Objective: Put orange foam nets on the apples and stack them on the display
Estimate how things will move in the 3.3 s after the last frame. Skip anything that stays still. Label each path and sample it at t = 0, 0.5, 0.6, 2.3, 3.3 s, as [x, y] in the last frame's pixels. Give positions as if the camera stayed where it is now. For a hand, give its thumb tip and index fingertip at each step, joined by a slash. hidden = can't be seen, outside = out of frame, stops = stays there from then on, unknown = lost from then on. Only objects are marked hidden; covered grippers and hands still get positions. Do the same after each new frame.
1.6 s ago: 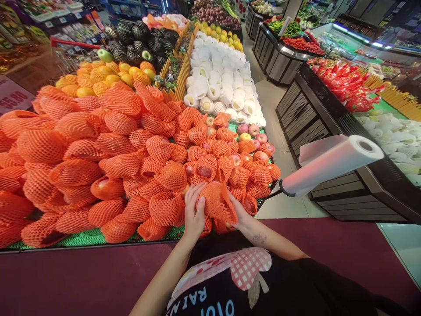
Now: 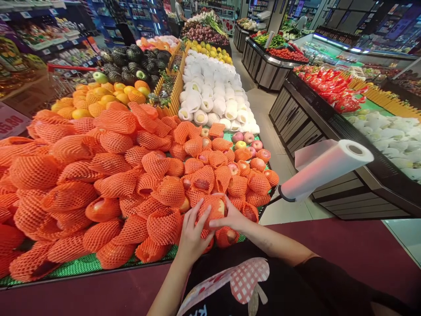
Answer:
pale yellow-pink apple: [213, 210] [179, 156] [174, 153] stops
orange foam net: [212, 212] [179, 157] stops
orange foam net: hidden hidden hidden [252, 213] [252, 200]
left hand: [211, 223]/[208, 206] [174, 219]/[163, 212] [162, 224]/[151, 219] [243, 234]/[247, 231] [240, 201]/[246, 212]
right hand: [211, 228]/[212, 198] [171, 158]/[181, 149] [174, 133]/[183, 134] [253, 213]/[243, 219] [263, 193]/[257, 191]

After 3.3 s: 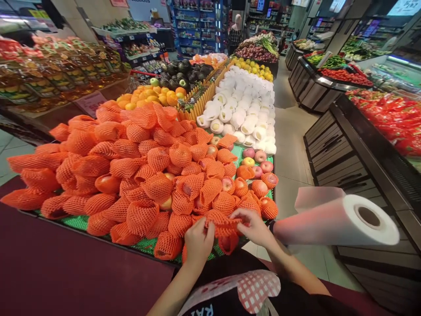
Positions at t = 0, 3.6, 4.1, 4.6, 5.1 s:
orange foam net: [222, 226] hidden [162, 229] [161, 222] [136, 225]
reddish apple: hidden [144, 228] [158, 227] [157, 214] [137, 220]
left hand: [209, 222]/[209, 236] [128, 249]/[139, 238] [146, 216]/[145, 218] [142, 227]/[161, 203] [124, 239]/[154, 201]

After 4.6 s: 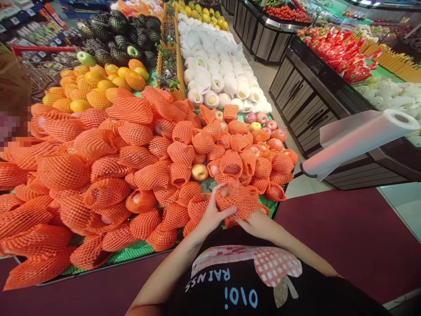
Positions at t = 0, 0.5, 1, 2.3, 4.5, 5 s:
orange foam net: [238, 200] [234, 208] [209, 180] [209, 185] stops
reddish apple: [229, 197] [230, 205] [208, 180] [209, 185] stops
yellow-red apple: [199, 172] [199, 172] [199, 172] [199, 172] [234, 191] [239, 195]
left hand: [237, 208]/[227, 186] [235, 222]/[223, 186] [217, 189]/[201, 175] [225, 189]/[230, 188] [230, 203]/[238, 194] [234, 204]/[246, 198]
right hand: [232, 216]/[224, 209] [250, 214]/[244, 195] [256, 198]/[261, 193] [235, 202]/[228, 204] unknown

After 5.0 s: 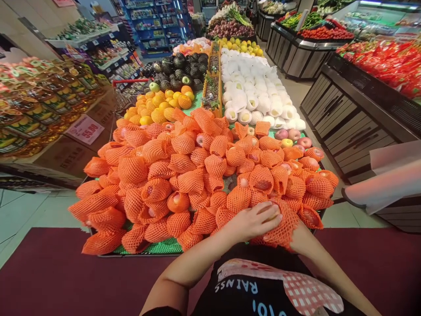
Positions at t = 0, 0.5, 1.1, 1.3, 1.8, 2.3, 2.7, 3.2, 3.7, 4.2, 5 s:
yellow-red apple: [270, 213] [266, 211] [257, 212] [257, 215] [261, 219] [255, 225] [258, 221] [260, 229] [259, 207] [230, 176] hidden
orange foam net: hidden [277, 216] [270, 224] [265, 221] [261, 232] [256, 235] [258, 226] [261, 233] [258, 212] [232, 176] hidden
orange foam net: hidden hidden hidden hidden [191, 181] [191, 181] [191, 181] [191, 181] [191, 181] [183, 166] [153, 116]
left hand: [264, 222]/[279, 218] [268, 232]/[264, 201] [253, 220]/[249, 204] [248, 215]/[246, 204] [244, 214]/[252, 207] [249, 210]/[255, 214] [247, 208]/[253, 210] [242, 211]/[240, 212] [243, 220]/[241, 218] [192, 165]/[184, 158] [158, 114]/[142, 115]

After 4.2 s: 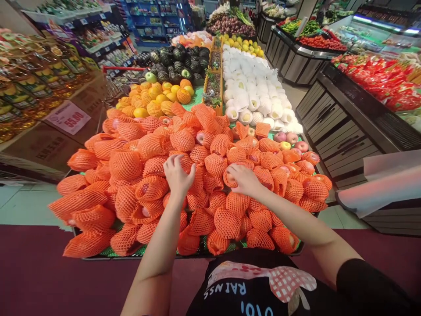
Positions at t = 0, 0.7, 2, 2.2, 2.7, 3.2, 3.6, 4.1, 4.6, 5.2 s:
red apple in orange net: [204, 139] [204, 139] [207, 146] [199, 153] [203, 154] [202, 153] [201, 154] [201, 153] [200, 154] hidden
apple in orange net: hidden hidden [176, 152] [177, 147] [150, 137] [157, 142] [158, 163] [157, 162] hidden hidden
orange foam net: [182, 164] [151, 109] hidden hidden hidden hidden hidden hidden hidden hidden
left hand: [193, 163]/[185, 156] [158, 107]/[140, 106] [184, 153]/[168, 139] [183, 153]/[176, 142] [157, 141]/[146, 133] [159, 149]/[152, 132] [164, 175]/[149, 151] [167, 164]/[146, 142] unknown
right hand: [233, 188]/[228, 176] [201, 159]/[188, 151] [204, 154]/[205, 135] [202, 162]/[194, 148] [205, 161]/[200, 146] [203, 160]/[198, 147] [204, 161]/[200, 146] [203, 161]/[199, 147] [202, 161]/[198, 147] [265, 227]/[255, 211]

